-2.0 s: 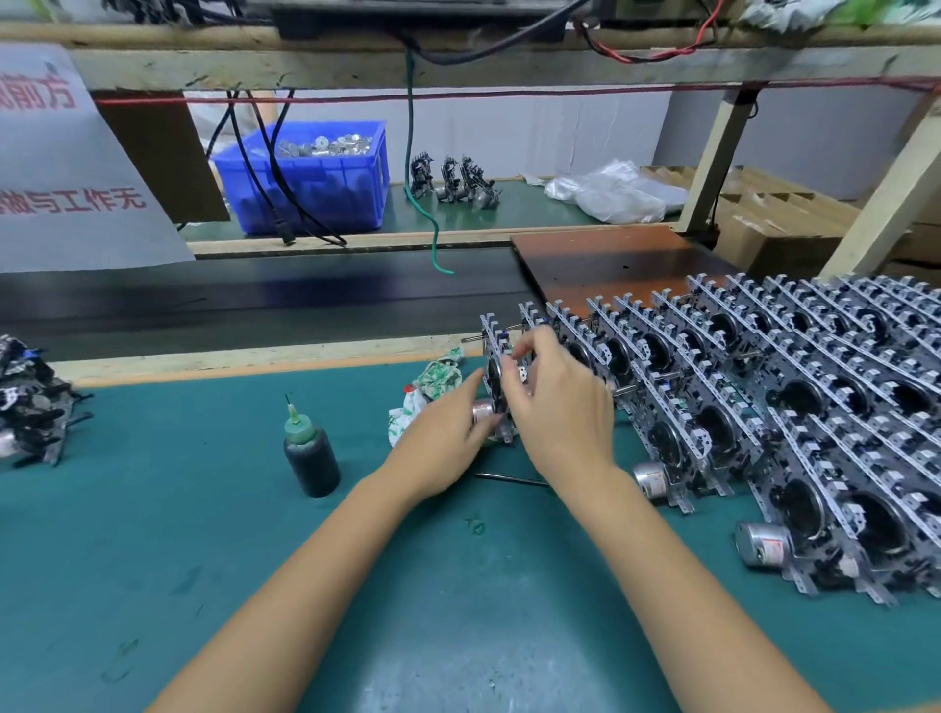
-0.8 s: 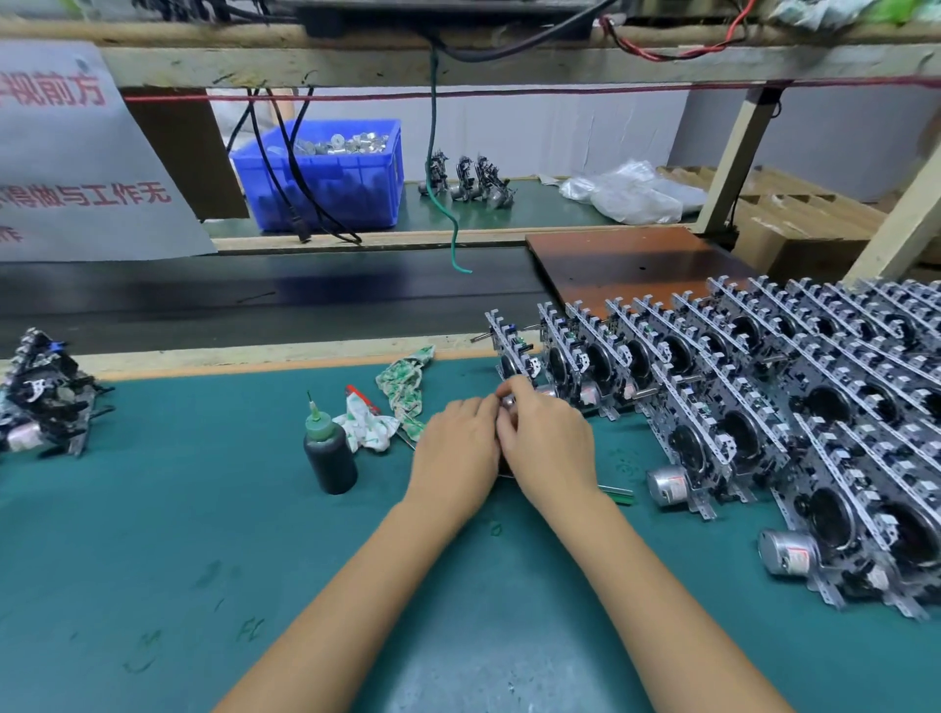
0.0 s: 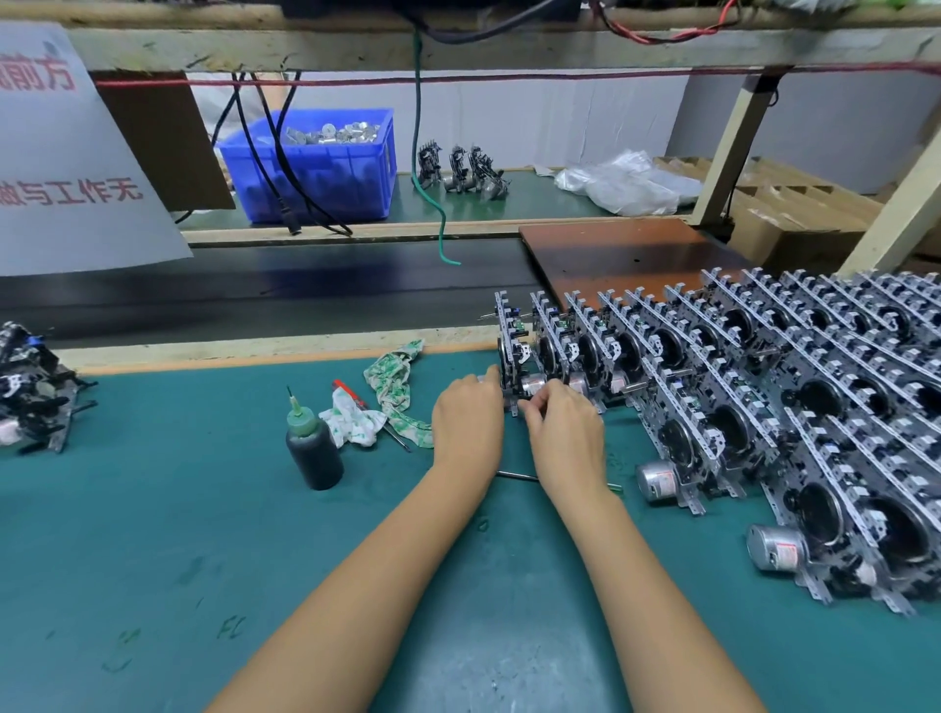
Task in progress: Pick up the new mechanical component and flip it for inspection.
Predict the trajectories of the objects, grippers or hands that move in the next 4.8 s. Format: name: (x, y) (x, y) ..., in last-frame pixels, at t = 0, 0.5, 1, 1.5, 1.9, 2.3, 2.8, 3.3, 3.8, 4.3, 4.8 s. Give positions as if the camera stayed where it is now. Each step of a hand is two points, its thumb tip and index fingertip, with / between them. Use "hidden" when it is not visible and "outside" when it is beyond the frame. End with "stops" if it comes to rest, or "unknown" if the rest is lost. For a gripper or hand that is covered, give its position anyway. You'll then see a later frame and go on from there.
metal cassette mechanism with motor: hidden outside outside outside outside (355, 556) (474, 536) (466, 526) (476, 526) (482, 531) (468, 535)
left hand: (486, 391)/(484, 377) (377, 409)/(391, 428) outside outside outside (359, 604)/(369, 559) (476, 639)/(466, 469) (456, 612)/(433, 447) (477, 619)/(437, 440) (417, 508)/(393, 436) (341, 427)/(326, 408)
right hand: (525, 396)/(536, 405) (390, 418)/(400, 430) (17, 474)/(0, 447) outside (11, 552)/(16, 500) (429, 524)/(421, 522) (576, 561)/(563, 563) (558, 552)/(552, 558) (550, 544)/(557, 553) (544, 542)/(554, 554) (539, 549)/(550, 560)

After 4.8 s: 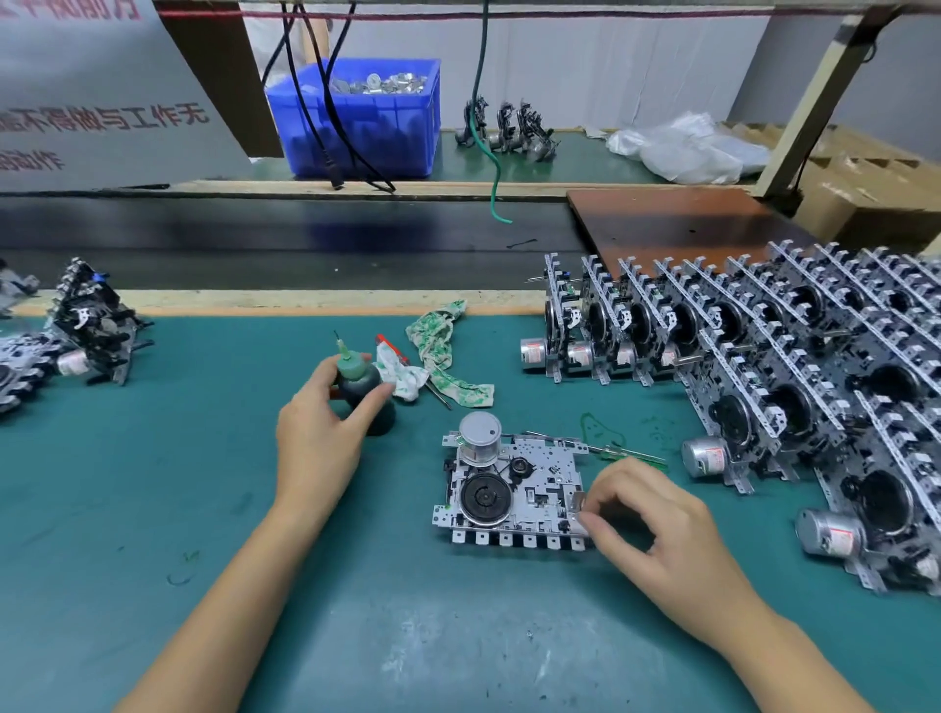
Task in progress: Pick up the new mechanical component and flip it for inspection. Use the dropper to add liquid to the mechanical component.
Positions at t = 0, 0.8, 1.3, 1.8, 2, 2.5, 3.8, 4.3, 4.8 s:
dark dropper bottle with green cap: (363, 393) (599, 344) (597, 387) (571, 383) (567, 383) (565, 385) (549, 369) (535, 386) (576, 362)
crumpled white cloth with green stains: (401, 375) (401, 375) (401, 375) (401, 375) (401, 375) (401, 375) (451, 396) (453, 388) (412, 374)
left hand: (388, 380)/(373, 360) (505, 450)/(503, 422) (496, 419)/(491, 437) (493, 420)/(496, 433) (494, 420)/(497, 432) (493, 420)/(496, 431) (435, 353)/(432, 401) (424, 360)/(446, 372) (383, 345)/(402, 350)
right hand: (583, 512)/(592, 524) (617, 335)/(591, 326) (618, 337)/(573, 363) (552, 342)/(551, 373) (554, 352)/(550, 375) (549, 352)/(546, 372) (549, 365)/(535, 353) (505, 399)/(516, 355) (554, 367)/(560, 333)

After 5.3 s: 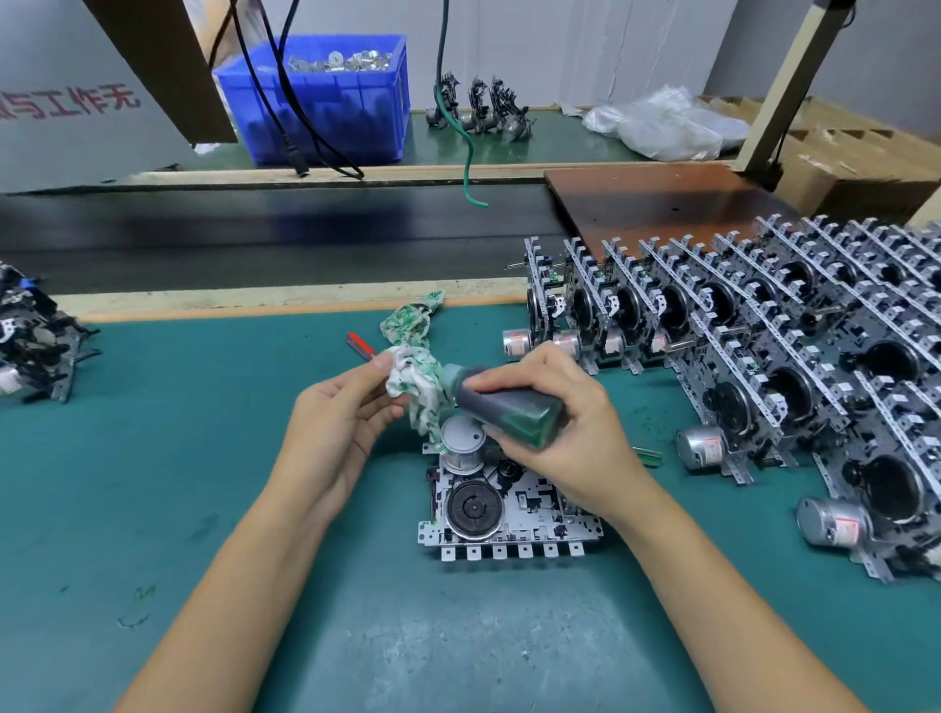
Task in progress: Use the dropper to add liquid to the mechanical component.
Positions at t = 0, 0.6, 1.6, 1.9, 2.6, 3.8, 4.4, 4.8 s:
dark dropper bottle with green cap: (507, 407) (526, 389) (518, 374) (556, 356) (552, 351) (527, 366) (526, 367) (522, 373)
crumpled white cloth with green stains: (419, 385) (408, 391) (419, 400) (387, 399) (402, 390) (422, 376) (436, 385) (441, 393)
left hand: (396, 357)/(417, 367) (384, 355)/(413, 357) (405, 372)/(421, 366) (364, 370)/(379, 366) (399, 364)/(375, 341) (402, 355)/(408, 355) (419, 367)/(432, 335) (416, 382)/(439, 371)
right hand: (477, 431)/(471, 377) (496, 429)/(499, 357) (506, 392)/(501, 361) (545, 363)/(525, 349) (560, 340)/(519, 343) (541, 354)/(498, 359) (538, 355)/(497, 361) (530, 361)/(489, 360)

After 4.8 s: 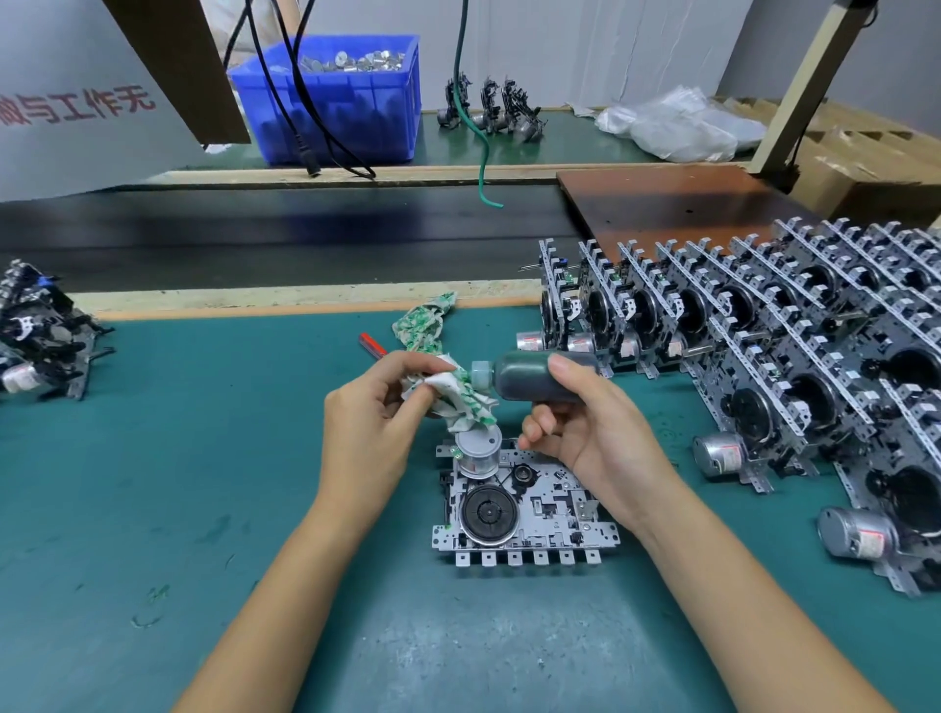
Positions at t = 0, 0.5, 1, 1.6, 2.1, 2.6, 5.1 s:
dark dropper bottle with green cap: (538, 376) (539, 381) (551, 372) (568, 362) (560, 370) (544, 385) (557, 403)
crumpled white cloth with green stains: (456, 395) (463, 402) (472, 400) (440, 372) (455, 376) (449, 390) (350, 361)
left hand: (430, 384)/(454, 374) (444, 384)/(459, 379) (456, 379)/(468, 372) (424, 363)/(433, 342) (445, 384)/(454, 359) (439, 394)/(444, 380) unknown
right hand: (547, 365)/(504, 363) (544, 365)/(501, 373) (555, 357)/(512, 361) (584, 342)/(543, 357) (570, 353)/(527, 361) (545, 372)/(508, 377) (551, 354)/(528, 394)

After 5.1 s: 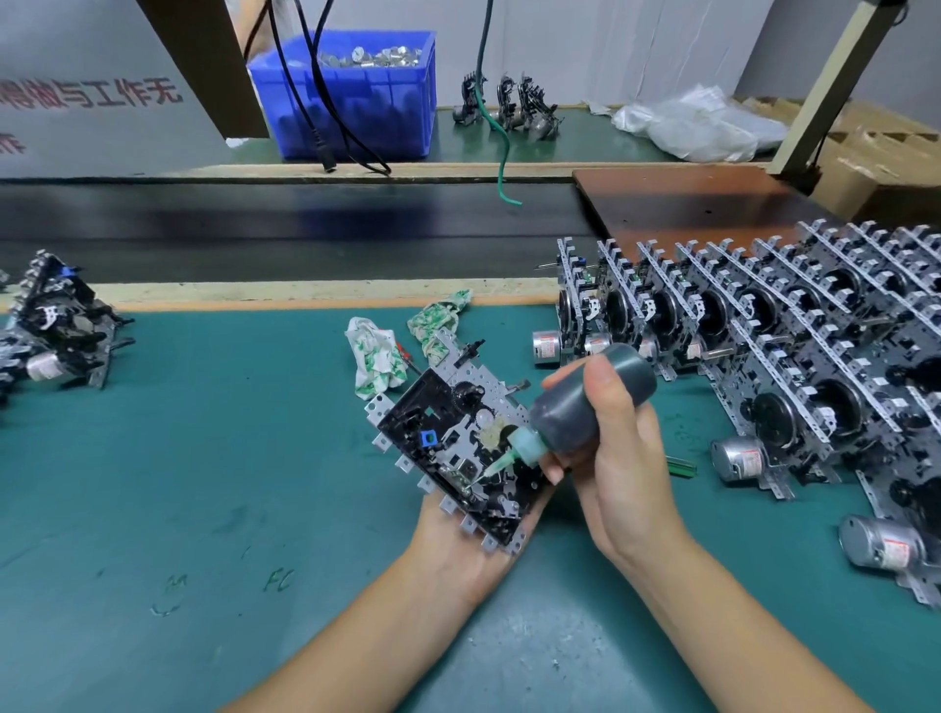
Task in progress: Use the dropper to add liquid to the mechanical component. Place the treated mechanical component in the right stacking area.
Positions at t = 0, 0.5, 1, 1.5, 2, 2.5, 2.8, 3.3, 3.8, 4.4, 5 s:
metal cassette mechanism with motor: hidden (462, 442) (458, 427) (529, 511) (518, 514) (513, 514) (544, 475) (561, 470) (510, 476) (520, 527) (525, 577)
dark dropper bottle with green cap: (585, 403) (584, 407) (647, 368) (574, 367) (424, 370) (428, 400) stops
green-handled screwdriver: (675, 466) (675, 466) (675, 466) (675, 466) (675, 466) (675, 466) (675, 466) (675, 466) (632, 440) (678, 549) (695, 676)
right hand: (575, 353)/(551, 393) (574, 366)/(555, 389) (696, 323)/(629, 347) (551, 375)/(562, 344) (515, 501)/(508, 389) (517, 595)/(525, 432) (547, 574)/(527, 451) (581, 500)/(469, 496) (579, 429)/(586, 422) (582, 471)/(599, 521) (589, 594)/(628, 681)

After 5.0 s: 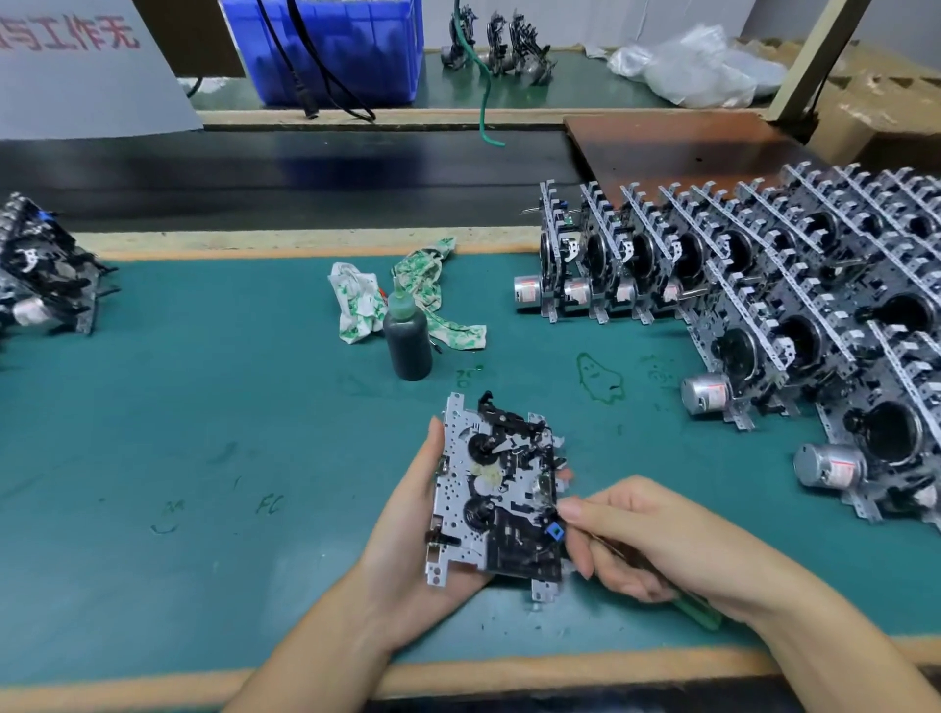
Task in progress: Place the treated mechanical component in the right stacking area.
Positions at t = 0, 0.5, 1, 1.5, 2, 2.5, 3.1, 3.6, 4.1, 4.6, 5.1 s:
metal cassette mechanism with motor: (497, 495) (502, 494) (504, 495) (500, 494) (490, 475) (475, 484) (507, 483) (501, 471) (515, 465) (515, 469) (518, 474)
green-handled screwdriver: (640, 565) (638, 567) (637, 563) (640, 564) (644, 540) (619, 399) (593, 454) hidden hidden hidden hidden
left hand: (450, 426)/(542, 453) (455, 423)/(544, 452) (457, 424)/(543, 449) (447, 420)/(542, 449) (389, 408)/(528, 442) (423, 406)/(532, 444) (429, 354)/(460, 440) (505, 548)/(409, 554) (512, 536)/(414, 533) (493, 554)/(418, 533) (517, 554)/(413, 539)
right hand: (553, 505)/(584, 577) (549, 498)/(597, 589) (541, 489)/(622, 584) (547, 479)/(626, 576) (583, 454)/(597, 512) (621, 407)/(598, 443) (555, 545)/(598, 505) (544, 521)/(597, 502) (543, 513)/(604, 503) (545, 515)/(604, 500) (553, 522)/(605, 502)

